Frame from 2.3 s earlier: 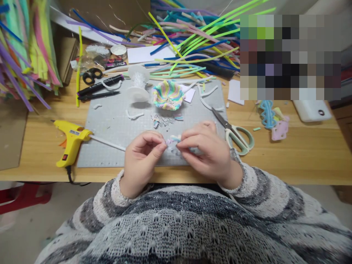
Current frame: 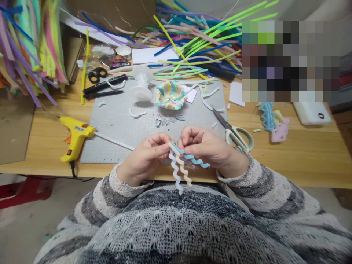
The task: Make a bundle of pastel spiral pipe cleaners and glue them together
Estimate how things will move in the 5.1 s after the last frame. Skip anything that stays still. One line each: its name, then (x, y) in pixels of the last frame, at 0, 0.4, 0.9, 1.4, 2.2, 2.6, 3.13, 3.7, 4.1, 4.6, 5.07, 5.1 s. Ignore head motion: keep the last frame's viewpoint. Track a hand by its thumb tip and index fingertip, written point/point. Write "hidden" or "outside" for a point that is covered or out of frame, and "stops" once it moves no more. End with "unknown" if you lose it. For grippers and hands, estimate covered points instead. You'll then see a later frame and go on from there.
bundle of pastel spiral pipe cleaners: (183, 163) (182, 162) (179, 150) (175, 147) (175, 147) (175, 147) (174, 148) (176, 149) (177, 148) (176, 148) stops
left hand: (172, 147)/(169, 146) (171, 146)/(169, 145) (168, 142)/(165, 142) (171, 150)/(169, 149) (175, 150)/(176, 144) (176, 151)/(176, 148) (176, 151)/(176, 148) (177, 151)/(179, 149) (176, 151)/(176, 148) stops
right hand: (184, 153)/(186, 144) (182, 152)/(184, 144) (189, 147)/(190, 147) (180, 158)/(177, 160) (179, 157)/(173, 157) (180, 155)/(178, 159) (179, 150)/(179, 150) (178, 150)/(180, 151) (181, 147)/(182, 149) (177, 150)/(178, 146) (175, 152)/(178, 149) (174, 152)/(178, 149)

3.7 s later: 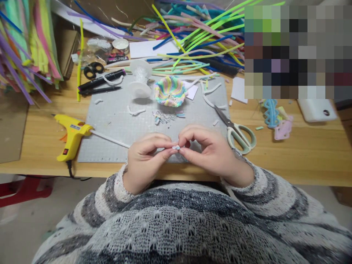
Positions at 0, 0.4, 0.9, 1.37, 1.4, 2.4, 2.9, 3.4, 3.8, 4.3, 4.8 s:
bundle of pastel spiral pipe cleaners: (176, 148) (177, 147) (176, 147) (177, 150) (177, 150) (178, 150) (181, 157) (180, 162) (186, 162) (183, 167) (185, 161)
left hand: (177, 150)/(179, 148) (176, 150)/(177, 147) (176, 149)/(174, 148) (175, 151)/(175, 149) (175, 150)/(175, 149) (176, 150)/(175, 148) (177, 148)/(175, 145) (178, 147)/(174, 146) (180, 149)/(176, 145) (173, 149)/(169, 151) (177, 144)/(172, 146)
right hand: (178, 150)/(180, 151) (181, 146)/(183, 149) (178, 149)/(178, 146) (175, 152)/(179, 149) (175, 152)/(178, 149) (176, 151)/(182, 151) (178, 149)/(180, 150) (174, 151)/(177, 149) (175, 149)/(181, 150) (182, 141)/(180, 146) (173, 148)/(174, 154)

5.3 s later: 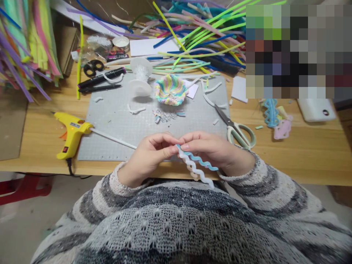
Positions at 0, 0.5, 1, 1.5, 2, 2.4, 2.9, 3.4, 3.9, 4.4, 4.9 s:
bundle of pastel spiral pipe cleaners: (193, 163) (190, 156) (186, 158) (180, 155) (181, 150) (179, 147) (175, 139) (175, 143) (176, 144) (173, 141) (173, 147)
left hand: (181, 150)/(181, 146) (177, 146)/(177, 142) (177, 144)/(174, 143) (175, 141)/(172, 136) (175, 141)/(170, 132) (175, 140)/(172, 139) (176, 143)/(171, 138) (175, 148)/(174, 146) (174, 149)/(173, 138) (174, 146)/(172, 142) (177, 144)/(174, 144)
right hand: (179, 150)/(179, 154) (181, 144)/(181, 143) (177, 150)/(179, 149) (178, 147)/(179, 144) (176, 144)/(178, 137) (176, 142)/(181, 140) (177, 143)/(182, 143) (180, 146)/(176, 141) (176, 144)/(179, 139) (177, 147)/(178, 145) (176, 144)/(177, 144)

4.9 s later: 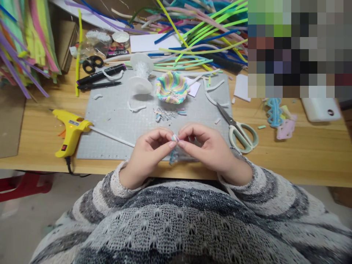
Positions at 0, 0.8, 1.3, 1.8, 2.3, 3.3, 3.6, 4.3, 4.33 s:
bundle of pastel spiral pipe cleaners: (174, 147) (177, 157) (179, 152) (179, 154) (179, 155) (179, 160) (178, 155) (183, 144) (183, 144)
right hand: (177, 143)/(178, 143) (177, 142)/(180, 142) (176, 146)/(179, 143) (177, 146)/(180, 144) (175, 148)/(179, 146) (178, 146)/(180, 146) (179, 144)/(182, 143) (185, 136)/(190, 136) (185, 136)/(191, 136)

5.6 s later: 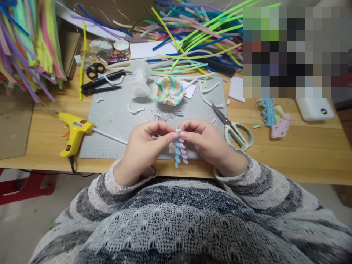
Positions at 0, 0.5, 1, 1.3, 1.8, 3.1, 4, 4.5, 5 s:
bundle of pastel spiral pipe cleaners: (180, 148) (185, 153) (181, 143) (173, 126) (172, 126) (177, 139) (178, 139) (178, 137) (182, 134)
left hand: (182, 135)/(176, 134) (187, 138)/(182, 135) (177, 125)/(165, 133) (166, 115)/(160, 122) (169, 118)/(163, 120) (175, 128)/(170, 121) (172, 124)/(169, 120) (172, 122)/(169, 117) (174, 122)/(170, 117)
right hand: (178, 135)/(179, 135) (181, 139)/(176, 139) (186, 120)/(183, 125) (187, 122)/(184, 120) (175, 134)/(177, 131) (184, 132)/(188, 140) (181, 130)/(181, 131) stops

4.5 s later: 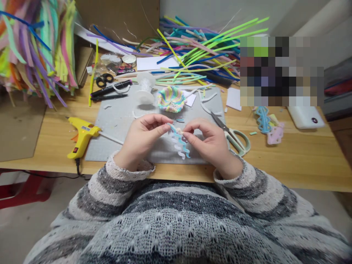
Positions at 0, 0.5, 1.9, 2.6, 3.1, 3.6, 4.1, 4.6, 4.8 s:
bundle of pastel spiral pipe cleaners: (180, 141) (184, 138) (183, 142) (178, 138) (181, 138) (184, 136) (184, 133) (183, 133) (186, 133)
right hand: (182, 134)/(183, 137) (181, 136)/(181, 137) (180, 139)/(180, 142) (184, 135)/(180, 134) (178, 142)/(175, 138) (190, 133)/(186, 133) (187, 133)/(182, 133) (185, 136)/(182, 137) (192, 128)/(189, 127)

